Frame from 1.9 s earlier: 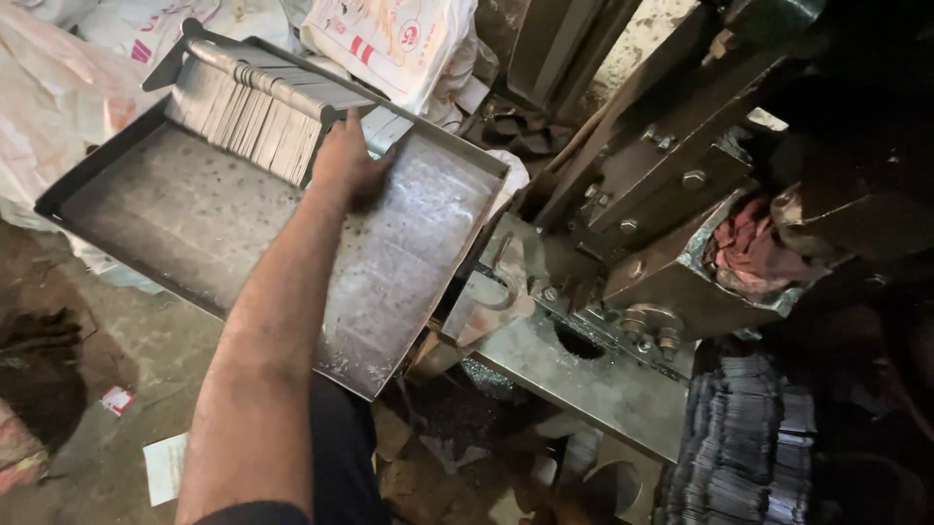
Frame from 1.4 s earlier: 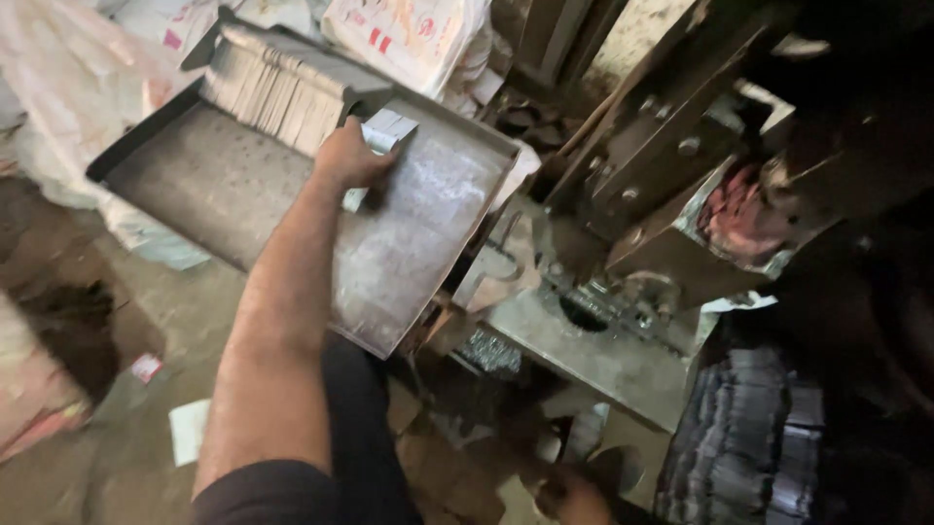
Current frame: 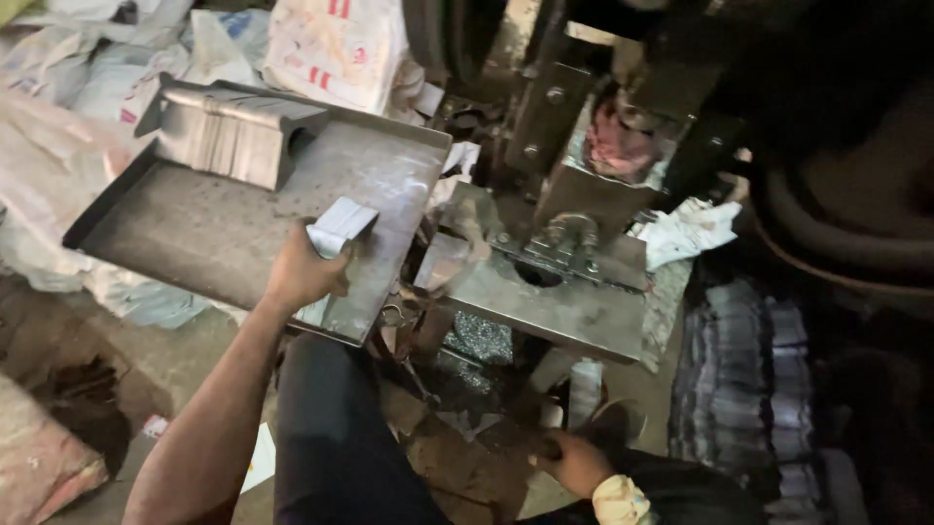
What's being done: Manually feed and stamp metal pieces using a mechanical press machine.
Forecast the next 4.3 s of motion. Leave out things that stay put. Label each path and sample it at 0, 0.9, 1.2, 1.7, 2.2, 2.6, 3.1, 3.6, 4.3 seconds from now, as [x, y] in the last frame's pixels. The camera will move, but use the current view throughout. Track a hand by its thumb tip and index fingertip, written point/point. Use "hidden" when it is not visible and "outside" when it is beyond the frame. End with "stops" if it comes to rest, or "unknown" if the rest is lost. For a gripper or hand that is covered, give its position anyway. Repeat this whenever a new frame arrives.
small stack of notched metal plates: [333, 248] [467, 208] [469, 208] [479, 208] [497, 229] stops
notched metal plate: hidden hidden hidden hidden [548, 285] [556, 286] [567, 295] [579, 305] [567, 303]
left hand: [355, 247]/[320, 224] [485, 234]/[489, 186] [473, 258]/[474, 200] [478, 233]/[476, 223] [543, 318]/[555, 303] [544, 324]/[552, 311] [559, 377]/[567, 359] [569, 375]/[581, 352] [493, 257]/[499, 228]
right hand: [535, 459]/[544, 433] [561, 454]/[571, 435] [561, 458]/[571, 439] [553, 472]/[558, 455] [555, 470]/[567, 448] [551, 432]/[556, 417] unknown

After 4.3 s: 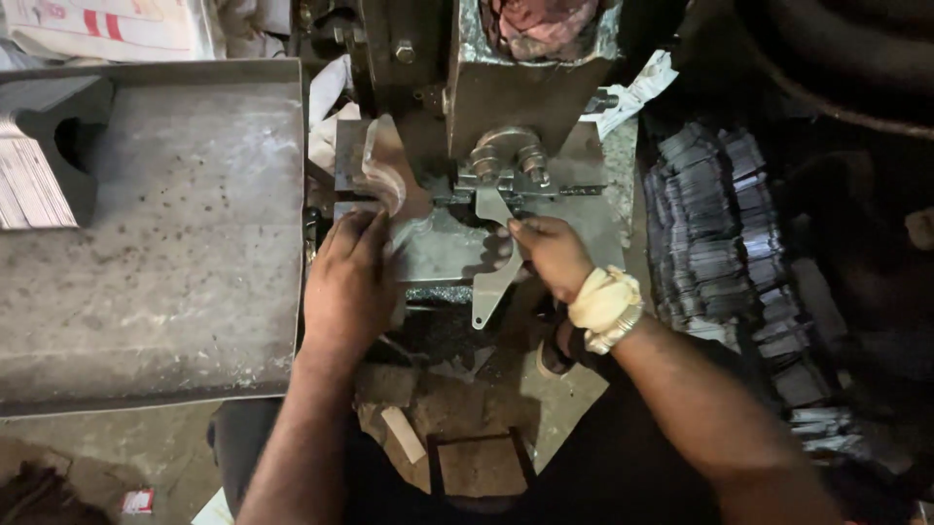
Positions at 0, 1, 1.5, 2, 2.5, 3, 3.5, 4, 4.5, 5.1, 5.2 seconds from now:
notched metal plate: [502, 257] [596, 233] [578, 170] [585, 178] [585, 178] [585, 178] [585, 178] [585, 178] [585, 178] hidden hidden
notched metal plate: hidden [515, 218] [506, 213] [503, 217] [493, 253] [482, 288] [496, 241] [500, 244] [587, 237] [592, 169] [589, 184]
notched metal plate: hidden hidden hidden hidden hidden hidden hidden [470, 239] [495, 227] stops
left hand: [390, 252]/[384, 212] [496, 273]/[500, 246] [478, 284]/[491, 241] [492, 286]/[495, 259] [384, 241]/[372, 199] [389, 237]/[383, 206] [389, 235]/[382, 203] [450, 311]/[455, 279] [481, 289]/[488, 256] [479, 288]/[489, 248] [482, 283]/[488, 247]
right hand: [513, 226]/[505, 238] [606, 223]/[603, 220] [586, 155]/[595, 151] [510, 270]/[491, 233] [496, 223]/[486, 239] [485, 274]/[477, 284] [503, 219]/[493, 232] [505, 215]/[498, 231] [586, 224]/[582, 226] [593, 166]/[603, 149] [585, 172]/[593, 159]

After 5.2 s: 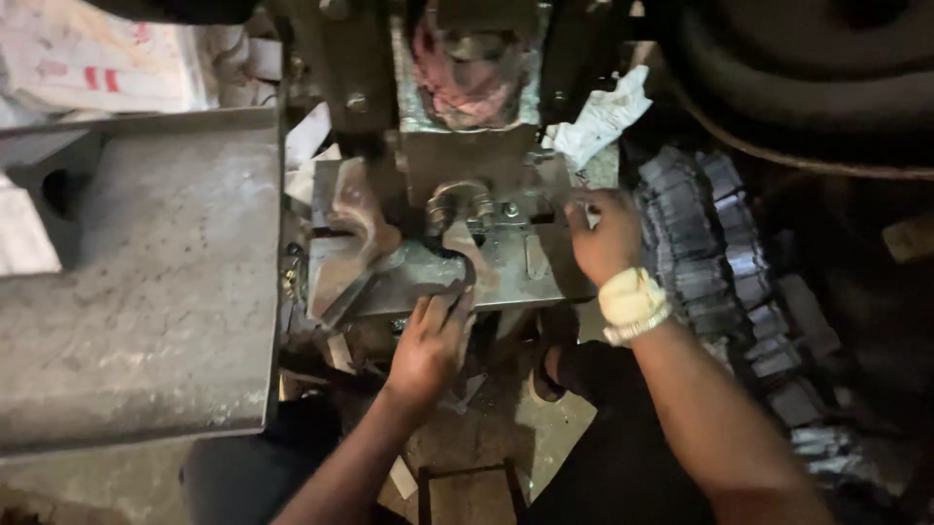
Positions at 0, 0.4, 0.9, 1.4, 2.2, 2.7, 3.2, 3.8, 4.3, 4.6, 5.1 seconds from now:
notched metal plate: [476, 268] [437, 325] [461, 311] [471, 309] [556, 217] [557, 280] [557, 280] [557, 280] [557, 280] [557, 280] hidden
notched metal plate: hidden hidden hidden [387, 245] [475, 264] [476, 270] [480, 315] [530, 260] [549, 315] [593, 297] [580, 213]
notched metal plate: hidden hidden hidden hidden hidden hidden hidden hidden hidden [510, 314] [491, 255]
left hand: [464, 323]/[469, 288] [462, 339]/[464, 310] [366, 284]/[357, 251] [378, 298]/[380, 271] [471, 322]/[475, 291] [474, 324]/[477, 294] [401, 311]/[396, 270] [362, 343]/[365, 300] [399, 335]/[402, 298] [474, 365]/[493, 326] [486, 316]/[491, 281]
right hand: [565, 212]/[573, 198] [481, 318]/[461, 292] [486, 256]/[476, 269] [488, 259]/[476, 270] [571, 204]/[573, 199] [517, 285]/[502, 250] [494, 323]/[486, 314] [515, 245]/[516, 246] [564, 289]/[559, 297] [608, 278]/[602, 283] [597, 202]/[598, 202]

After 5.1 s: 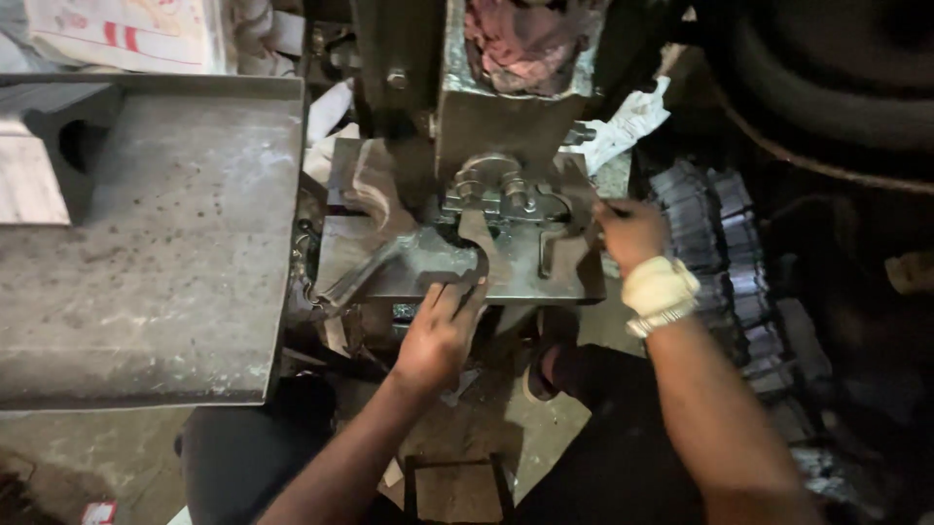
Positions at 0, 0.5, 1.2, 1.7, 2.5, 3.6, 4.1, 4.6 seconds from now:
notched metal plate: [485, 257] [484, 259] [498, 290] [481, 274] [520, 307] hidden hidden hidden
notched metal plate: hidden hidden hidden hidden [384, 244] [498, 276] hidden hidden
left hand: [476, 317]/[483, 283] [475, 317]/[478, 284] [391, 279]/[387, 241] [369, 269]/[367, 236] [360, 281]/[364, 259] [492, 339]/[499, 320] [542, 374]/[542, 338] [431, 331]/[431, 290]
right hand: [595, 208]/[597, 209] [563, 231]/[569, 217] [501, 302]/[495, 302] [494, 246]/[479, 257] [537, 288]/[527, 290] [612, 210]/[619, 200] unknown

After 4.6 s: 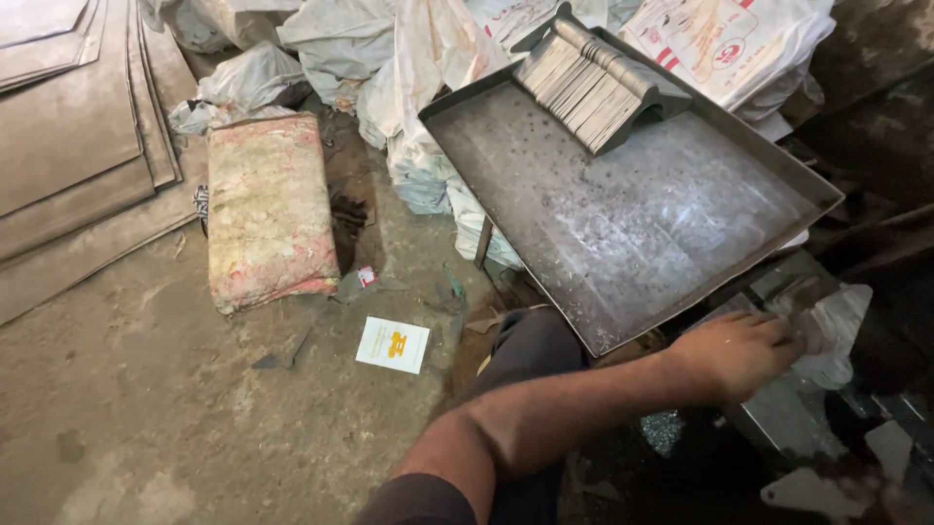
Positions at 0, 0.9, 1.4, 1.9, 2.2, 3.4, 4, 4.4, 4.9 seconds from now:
notched metal plate: hidden outside outside outside outside [925, 431] outside outside outside
left hand: [770, 373]/[801, 349] [816, 466]/[828, 452] [771, 429]/[833, 421] [789, 434]/[843, 425] [813, 436]/[847, 420] [791, 326]/[826, 308] [810, 409]/[857, 408] [816, 441]/[854, 421] [818, 441]/[858, 424]

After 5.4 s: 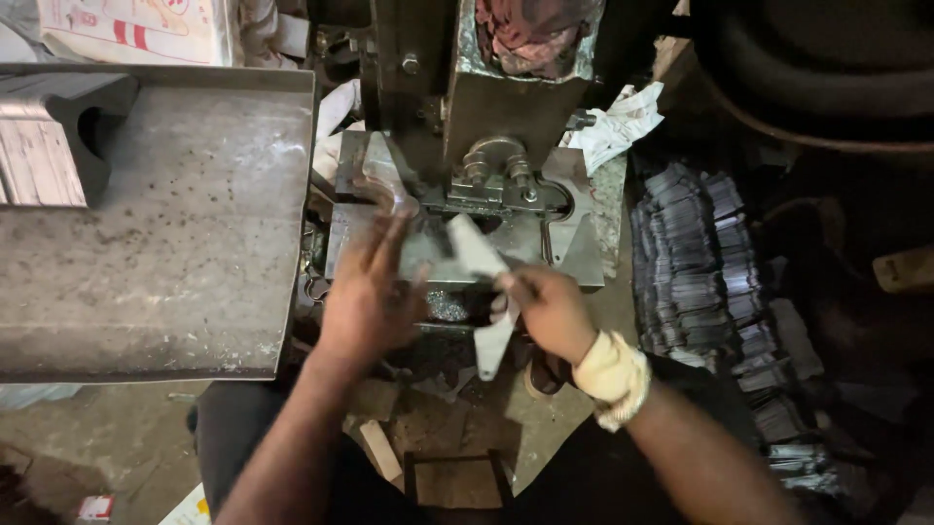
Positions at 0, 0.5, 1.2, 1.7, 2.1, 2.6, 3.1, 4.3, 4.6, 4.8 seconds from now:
notched metal plate: [493, 292] [488, 264] [583, 253] [570, 198] [577, 202] [577, 202] [577, 202] hidden hidden hidden
notched metal plate: hidden hidden [496, 240] [492, 234] [493, 236] [496, 277] [485, 256] [574, 198] stops
left hand: [431, 279]/[411, 223] [383, 253]/[378, 217] [484, 294]/[487, 264] [482, 295]/[484, 261] [485, 299]/[493, 265] [396, 245]/[386, 209] [386, 249]/[382, 215] [479, 295]/[486, 256] [488, 294]/[491, 260] [484, 299]/[488, 266]
right hand: [501, 284]/[493, 283] [499, 237]/[492, 248] [596, 243]/[595, 240] [584, 187]/[590, 178] [511, 289]/[494, 244] [505, 265]/[493, 270] [499, 230]/[486, 244] [588, 183]/[596, 179] [536, 257]/[532, 234] [500, 290]/[486, 244]

